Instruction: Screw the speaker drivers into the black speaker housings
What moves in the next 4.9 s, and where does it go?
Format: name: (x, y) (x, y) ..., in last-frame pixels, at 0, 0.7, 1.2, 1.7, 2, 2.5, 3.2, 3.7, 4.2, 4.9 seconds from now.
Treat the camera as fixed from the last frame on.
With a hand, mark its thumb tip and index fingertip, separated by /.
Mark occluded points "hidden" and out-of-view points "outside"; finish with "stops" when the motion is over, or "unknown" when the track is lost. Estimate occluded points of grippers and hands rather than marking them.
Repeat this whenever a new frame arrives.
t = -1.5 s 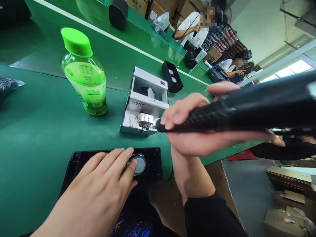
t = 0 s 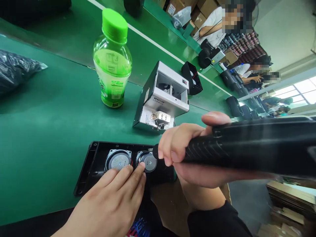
black electric screwdriver: (239, 146) (212, 153) (212, 144) hidden (270, 81) hidden hidden hidden hidden (266, 92)

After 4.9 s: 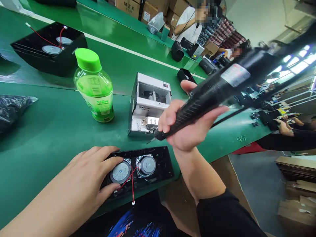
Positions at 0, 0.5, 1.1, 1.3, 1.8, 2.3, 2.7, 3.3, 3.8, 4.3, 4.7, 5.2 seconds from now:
black electric screwdriver: (215, 91) (187, 119) (176, 122) (175, 131) (180, 121) (281, 93) (301, 83) (232, 102) (185, 119) (176, 122) (176, 128) (165, 135)
left hand: (113, 175)/(121, 163) (115, 175)/(124, 165) (115, 176)/(123, 169) (114, 177)/(123, 168) (115, 178)/(121, 168) (112, 176)/(121, 162) (112, 176)/(119, 163) (115, 177)/(120, 165) (116, 176)/(120, 171) (116, 174)/(121, 171) (118, 176)/(122, 171) (120, 176)/(122, 165)
right hand: (271, 90)/(190, 83) (201, 120)/(143, 114) (191, 126)/(137, 119) (180, 148)/(132, 129) (198, 131)/(146, 114) outside/(299, 47) unknown

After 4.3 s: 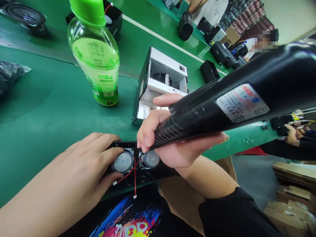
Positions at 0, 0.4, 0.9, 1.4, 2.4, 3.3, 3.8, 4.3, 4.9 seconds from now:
black electric screwdriver: (217, 109) (217, 118) (187, 127) hidden hidden hidden hidden hidden hidden
left hand: (117, 163)/(122, 161) (118, 166)/(123, 161) (120, 165)/(123, 155) (117, 166)/(120, 155) (117, 166)/(123, 155) (119, 169)/(124, 159) (117, 170)/(123, 160) (118, 167)/(122, 158) (125, 166)/(133, 137)

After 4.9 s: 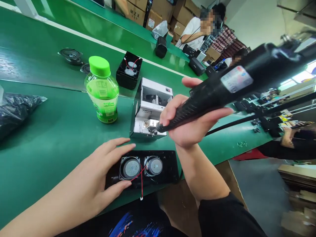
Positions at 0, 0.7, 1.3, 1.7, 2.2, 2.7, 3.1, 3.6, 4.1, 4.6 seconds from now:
black electric screwdriver: (217, 90) (156, 125) (133, 134) (137, 133) (146, 120) (217, 97) (214, 114) hidden (125, 207) outside
left hand: (125, 176)/(131, 149) (125, 191)/(112, 145) (126, 191)/(114, 145) (126, 189)/(118, 145) (121, 187)/(115, 145) (118, 185)/(110, 145) (121, 187)/(113, 145) (126, 192)/(117, 144) (127, 193)/(118, 143) (126, 193)/(120, 143)

